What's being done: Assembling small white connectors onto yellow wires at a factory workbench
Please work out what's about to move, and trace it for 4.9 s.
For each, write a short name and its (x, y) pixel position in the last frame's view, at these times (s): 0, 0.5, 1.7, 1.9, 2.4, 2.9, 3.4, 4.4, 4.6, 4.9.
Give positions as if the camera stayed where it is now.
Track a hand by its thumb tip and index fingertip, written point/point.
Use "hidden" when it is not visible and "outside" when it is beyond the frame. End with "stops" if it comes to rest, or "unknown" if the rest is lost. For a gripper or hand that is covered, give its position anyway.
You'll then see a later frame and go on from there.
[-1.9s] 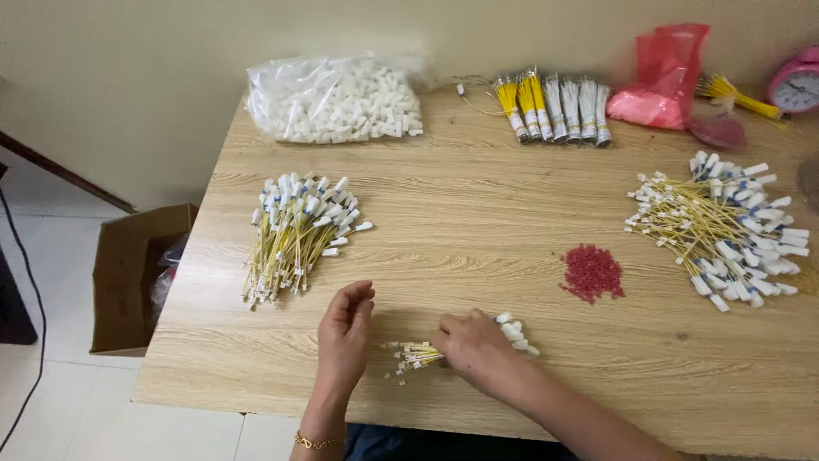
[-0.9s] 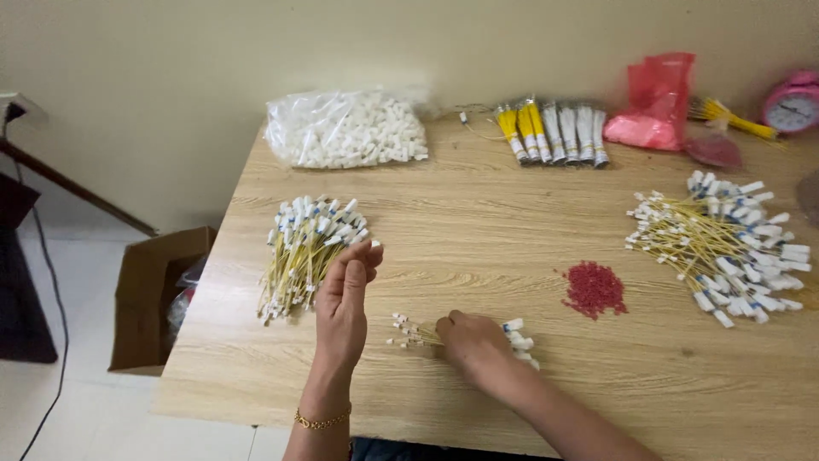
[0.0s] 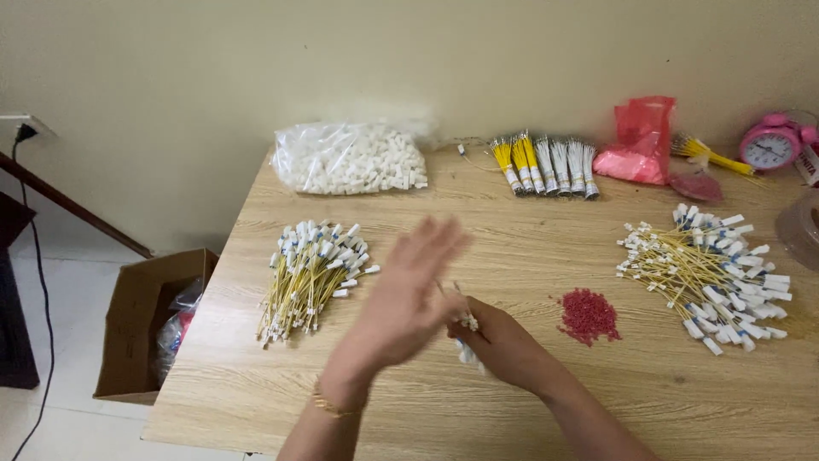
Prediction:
bundle of yellow wires with white connectors: (467, 333) (463, 340) (469, 322) (490, 305) (489, 310) (485, 340) (469, 336) (465, 331) stops
left hand: (470, 294)/(470, 233) (519, 322)/(514, 274) (494, 265)/(507, 249) (471, 282)/(464, 243) (488, 303)/(491, 312) (486, 319)/(499, 332) (472, 311)/(485, 326) (474, 317)/(483, 336) (477, 321)/(483, 340) (469, 321)/(470, 342)
right hand: (451, 324)/(443, 321) (447, 314)/(438, 302) (479, 273)/(473, 271) (495, 263)/(488, 256) (470, 290)/(458, 277) (485, 308)/(472, 274) (470, 306)/(466, 284) (472, 313)/(467, 302) (471, 307)/(471, 300) (471, 306)/(463, 282)

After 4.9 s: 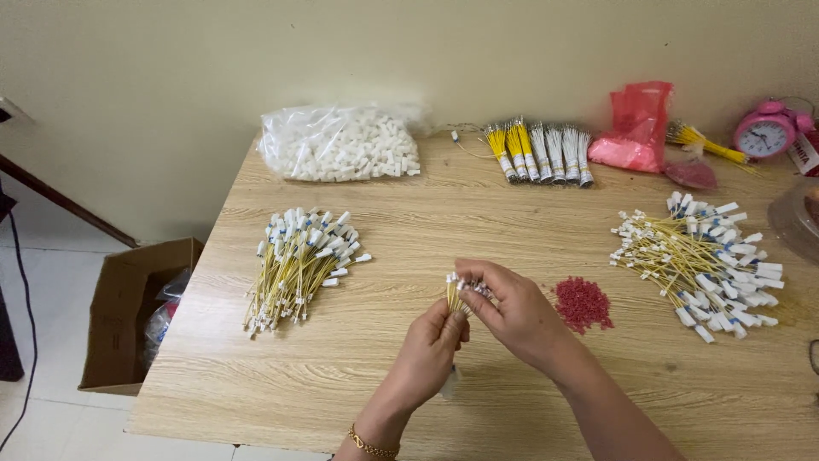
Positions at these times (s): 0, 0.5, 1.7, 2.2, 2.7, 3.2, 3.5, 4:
bundle of yellow wires with white connectors: (457, 320) (457, 321) (457, 340) (451, 337) (451, 339) (451, 339) (451, 337) (443, 332)
left hand: (462, 311)/(463, 332) (469, 316)/(468, 321) (445, 302)/(463, 314) (445, 302)/(461, 325) (454, 310)/(457, 328) (452, 307)/(463, 329) (454, 309)/(464, 327) (454, 309)/(456, 338)
right hand: (464, 296)/(456, 271) (462, 292)/(451, 271) (461, 298)/(449, 293) (460, 300)/(456, 291) (459, 299)/(451, 268) (460, 300)/(448, 270) (458, 295)/(447, 273) (457, 299)/(443, 277)

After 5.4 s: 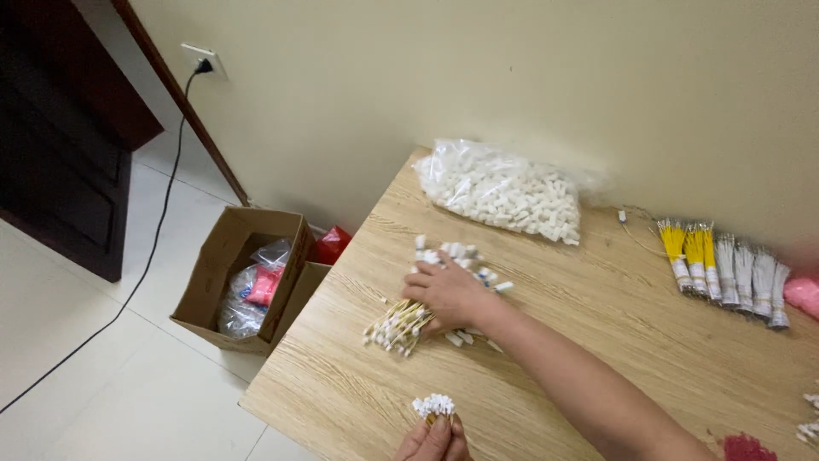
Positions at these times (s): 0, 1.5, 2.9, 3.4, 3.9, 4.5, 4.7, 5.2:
bundle of yellow wires with white connectors: (436, 425) (500, 434) (501, 434) (508, 420) (586, 432) (568, 436) (569, 441) (494, 434)
pile of yellow wires with white connectors: (433, 302) (545, 341) (555, 340) stops
small bunch of yellow connector wires: hidden hidden (630, 351) (664, 357) (593, 404) (612, 424) (603, 422) hidden
left hand: (448, 421)/(463, 430) (479, 377)/(490, 386) (483, 380)/(493, 387) (495, 358)/(512, 375) (598, 376)/(603, 405) (582, 413)/(589, 414) (590, 436)/(595, 402) (484, 400)/(501, 407)
right hand: (422, 341)/(399, 296) (566, 330)/(564, 334) (615, 340)/(621, 353) (663, 353)/(638, 355) (605, 389)/(594, 406) (605, 396)/(576, 375) (591, 405)/(567, 371) (542, 350)/(532, 316)

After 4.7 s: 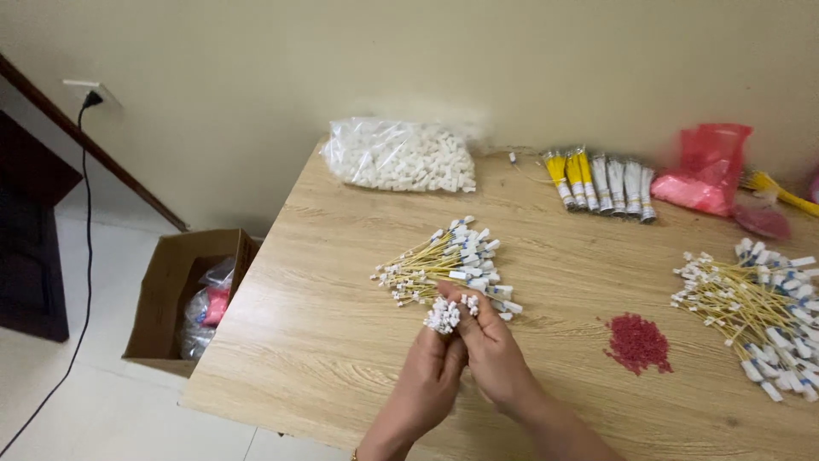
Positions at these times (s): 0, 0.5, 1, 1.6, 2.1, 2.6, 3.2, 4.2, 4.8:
bundle of yellow wires with white connectors: (445, 343) (396, 360) (387, 366) (403, 361) (423, 364) (430, 375) (446, 375) (429, 336) (416, 329)
handful of yellow connector wires: hidden hidden (436, 247) (502, 231) (508, 249) (561, 232) (475, 299) (461, 322) (465, 319)
left hand: (461, 335)/(464, 307) (383, 334)/(400, 337) (369, 337)/(379, 337) (387, 325)/(398, 327) (426, 326)/(447, 319) (441, 345)/(454, 356) (459, 353)/(462, 365) (446, 304)/(444, 322) (432, 290)/(433, 312)
right hand: (455, 308)/(439, 288) (429, 280)/(419, 255) (438, 256)/(446, 263) (509, 208)/(492, 214) (517, 221)/(502, 232) (572, 212)/(545, 218) (462, 290)/(447, 291) (437, 316)/(455, 338) (468, 324)/(467, 327)

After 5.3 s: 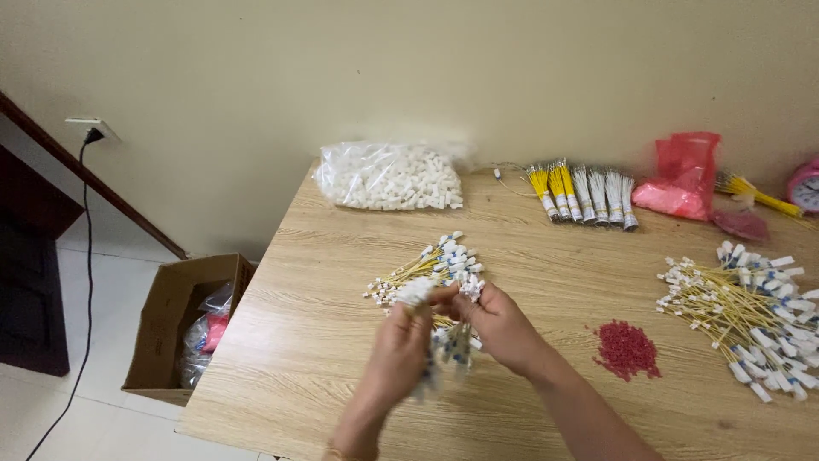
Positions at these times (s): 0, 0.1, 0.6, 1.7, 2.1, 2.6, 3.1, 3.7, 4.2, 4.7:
bundle of yellow wires with white connectors: (417, 336) (443, 340) (439, 343) (417, 366) (407, 343) (387, 364) (382, 392) (392, 395) (399, 392) (392, 336)
handful of yellow connector wires: hidden hidden hidden hidden hidden hidden hidden (427, 299) (452, 262) (461, 318)
left hand: (429, 307)/(448, 316) (447, 317)/(460, 322) (447, 327)/(458, 304) (413, 327)/(425, 340) (398, 311)/(411, 308) (367, 329)/(379, 315) (354, 352)/(375, 343) (367, 351)/(388, 346) (387, 354)/(399, 340) (406, 306)/(419, 318)
right hand: (452, 299)/(438, 301) (453, 298)/(438, 291) (441, 326)/(438, 281) (424, 324)/(417, 308) (417, 378)/(425, 302) (428, 355)/(423, 338) (415, 334)/(419, 286) (425, 313)/(430, 301) (451, 261)/(463, 270) (462, 314)/(464, 340)

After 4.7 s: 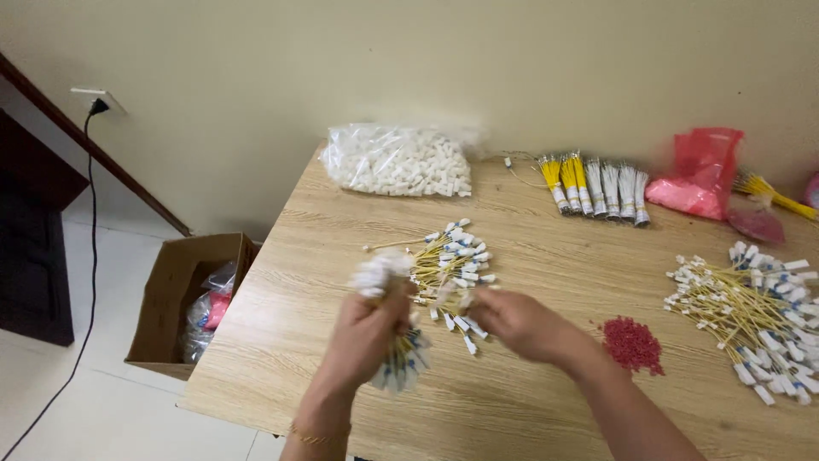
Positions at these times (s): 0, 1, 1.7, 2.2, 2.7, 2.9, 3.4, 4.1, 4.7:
bundle of yellow wires with white connectors: (393, 323) (375, 313) (406, 320) (408, 325) (409, 317) (407, 312) (438, 334) (441, 359) (445, 374)
handful of yellow connector wires: (463, 307) (487, 332) (486, 341) (483, 337) (487, 327) (476, 327) (470, 338) (505, 291) (500, 301)
left hand: (408, 292)/(421, 306) (388, 275)/(397, 287) (429, 284)/(434, 301) (435, 292)/(440, 310) (438, 277)/(433, 314) (444, 278)/(437, 305) (472, 308)/(451, 331) (470, 328)/(479, 337) (458, 331)/(470, 344)
right hand: (465, 303)/(465, 329) (469, 329)/(481, 335) (465, 332)/(470, 342) (481, 310)/(469, 331) (483, 305)/(471, 312) (466, 327)/(464, 337) (450, 336)/(452, 339) (515, 255)/(483, 268) (501, 258)/(470, 282)

